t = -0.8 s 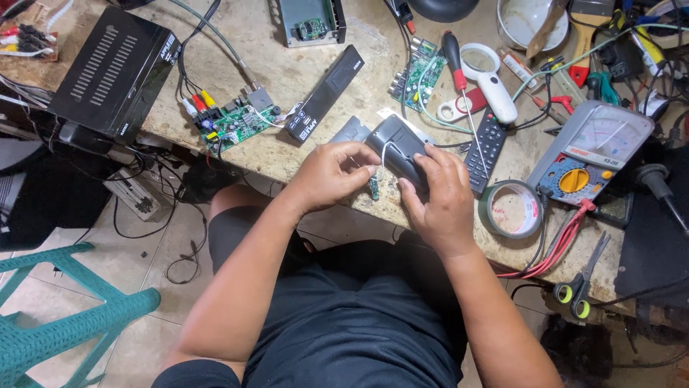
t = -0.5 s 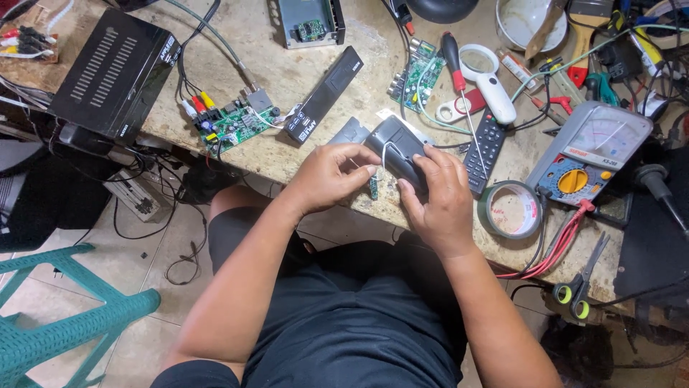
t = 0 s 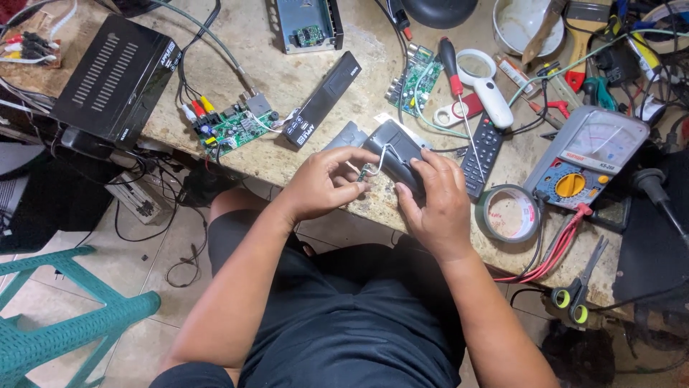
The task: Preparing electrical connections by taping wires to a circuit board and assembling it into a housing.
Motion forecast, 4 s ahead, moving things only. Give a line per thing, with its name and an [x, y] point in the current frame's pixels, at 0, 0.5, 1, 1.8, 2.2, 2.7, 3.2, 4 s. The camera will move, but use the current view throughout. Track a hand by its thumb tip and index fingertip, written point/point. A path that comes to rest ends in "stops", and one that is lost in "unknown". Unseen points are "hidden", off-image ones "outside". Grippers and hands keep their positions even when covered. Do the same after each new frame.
small green circuit board with white wires: [364, 176] [364, 161] [380, 152] [397, 167] [394, 168] [393, 168] [390, 158] [401, 166]
left hand: [366, 186]/[378, 160] [354, 168]/[366, 154] [368, 155]/[380, 152] [391, 173]/[400, 150] [392, 168]/[391, 165] [383, 174]/[384, 164] [380, 159]/[381, 151] [386, 171]/[390, 160]

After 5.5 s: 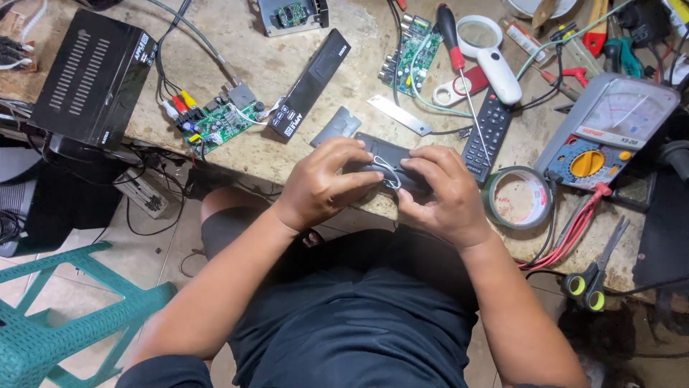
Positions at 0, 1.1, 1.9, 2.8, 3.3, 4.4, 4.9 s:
black plastic device housing: [392, 166] [386, 148] [393, 131] stops
small green circuit board with white wires: [388, 181] [368, 184] [382, 186] [387, 194] [380, 192] [390, 196] [395, 200]
left hand: [374, 181]/[381, 178] [366, 191]/[370, 180] [386, 192]/[383, 181] [393, 199]/[383, 190] [382, 197]/[377, 187] [388, 210]/[384, 200] [393, 214]/[390, 207]
right hand: [393, 189]/[403, 161] [398, 172]/[400, 146] [408, 193]/[404, 183] [401, 173]/[397, 180] [410, 173]/[398, 174] [399, 187]/[395, 176] [398, 184]/[397, 180]

